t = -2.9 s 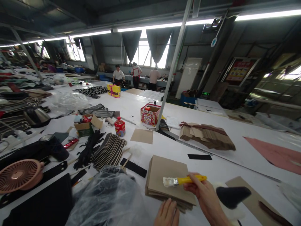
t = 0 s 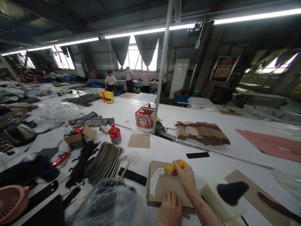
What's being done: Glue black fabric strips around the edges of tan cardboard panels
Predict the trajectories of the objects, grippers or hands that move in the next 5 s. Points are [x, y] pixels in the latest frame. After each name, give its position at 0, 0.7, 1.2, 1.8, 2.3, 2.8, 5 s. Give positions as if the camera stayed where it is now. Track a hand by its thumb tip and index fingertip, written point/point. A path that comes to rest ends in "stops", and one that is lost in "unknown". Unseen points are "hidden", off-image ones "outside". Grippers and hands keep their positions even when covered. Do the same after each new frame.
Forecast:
yellow-handled glue brush: [172, 168] [202, 168] [264, 216] outside outside outside outside
tan cardboard panel: [169, 183] [169, 183] [171, 178] outside outside outside outside
left hand: [178, 203]/[177, 198] [175, 199]/[176, 195] [177, 193]/[179, 193] outside unknown
right hand: [172, 160]/[173, 165] [203, 161]/[204, 164] [273, 210]/[267, 208] outside outside outside outside

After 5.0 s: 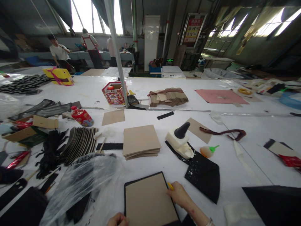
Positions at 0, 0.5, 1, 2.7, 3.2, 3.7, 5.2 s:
yellow-handled glue brush: [171, 187] [170, 187] [170, 186] hidden hidden hidden [163, 171]
black fabric strip: hidden hidden hidden hidden hidden [104, 224] [145, 184]

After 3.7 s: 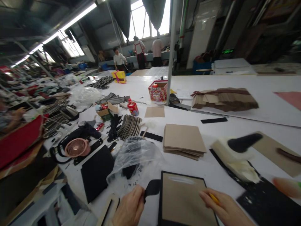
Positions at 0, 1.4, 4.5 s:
yellow-handled glue brush: hidden [205, 178] [218, 214]
black fabric strip: [152, 188] [182, 180] hidden
left hand: [141, 195]/[144, 202] [165, 174]/[164, 180] [166, 187]/[161, 191]

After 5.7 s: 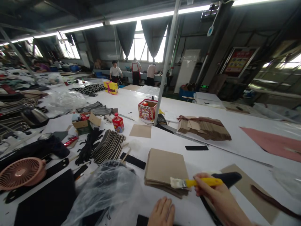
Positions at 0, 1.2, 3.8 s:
yellow-handled glue brush: [196, 183] [187, 150] outside
tan cardboard panel: [166, 166] [166, 166] outside
right hand: [196, 178]/[195, 179] [184, 149]/[185, 152] outside

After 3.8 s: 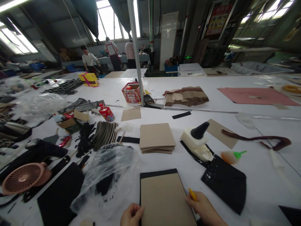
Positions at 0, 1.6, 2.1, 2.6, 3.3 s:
yellow-handled glue brush: [193, 195] [189, 191] stops
tan cardboard panel: [165, 203] [164, 193] [164, 190] [163, 193] [162, 194]

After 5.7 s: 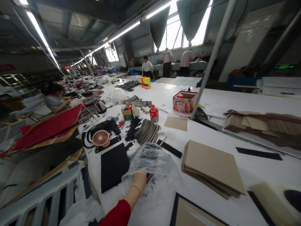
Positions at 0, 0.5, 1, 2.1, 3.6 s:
black fabric strip: hidden [148, 178] [167, 220] [209, 223] [208, 220]
left hand: [147, 175]/[147, 176] [145, 174]/[147, 175] [159, 224]/outside [187, 203]/[183, 209] [180, 199]/[179, 202]

